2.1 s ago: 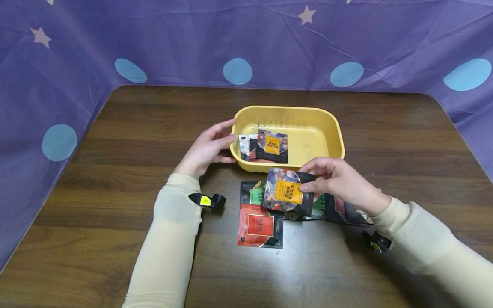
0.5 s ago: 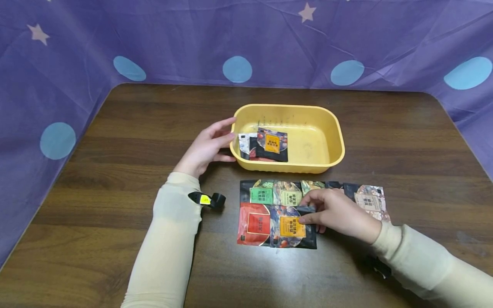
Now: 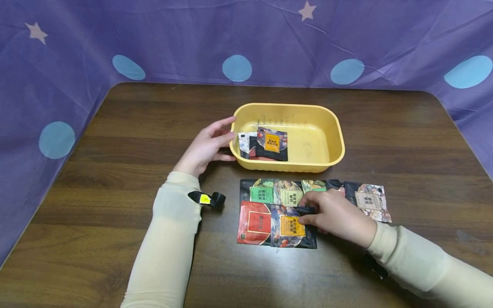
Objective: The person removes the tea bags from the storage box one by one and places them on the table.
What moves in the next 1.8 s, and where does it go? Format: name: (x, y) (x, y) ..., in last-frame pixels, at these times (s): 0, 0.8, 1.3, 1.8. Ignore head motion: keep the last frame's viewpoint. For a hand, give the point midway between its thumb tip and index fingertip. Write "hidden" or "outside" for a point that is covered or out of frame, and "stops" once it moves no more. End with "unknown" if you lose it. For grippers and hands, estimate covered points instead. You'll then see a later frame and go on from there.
right hand: (292, 215) (294, 213) (290, 200) (278, 164)

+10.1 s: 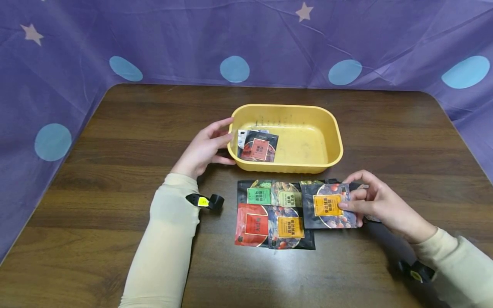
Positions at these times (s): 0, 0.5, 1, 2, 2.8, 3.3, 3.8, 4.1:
purple and black tea bag with orange label: (329, 206) (324, 225) (321, 228) (317, 230) stops
right hand: (337, 195) (332, 213) (329, 217) (324, 221) (322, 199) (309, 166) (291, 153) (284, 149)

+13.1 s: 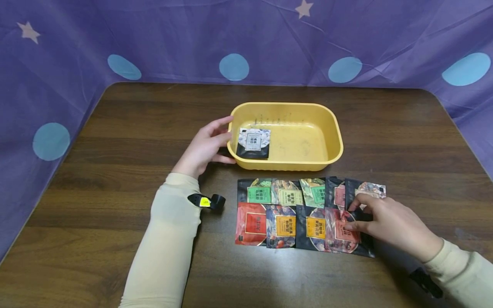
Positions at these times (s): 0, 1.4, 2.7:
right hand: (342, 220) (343, 220) (292, 154)

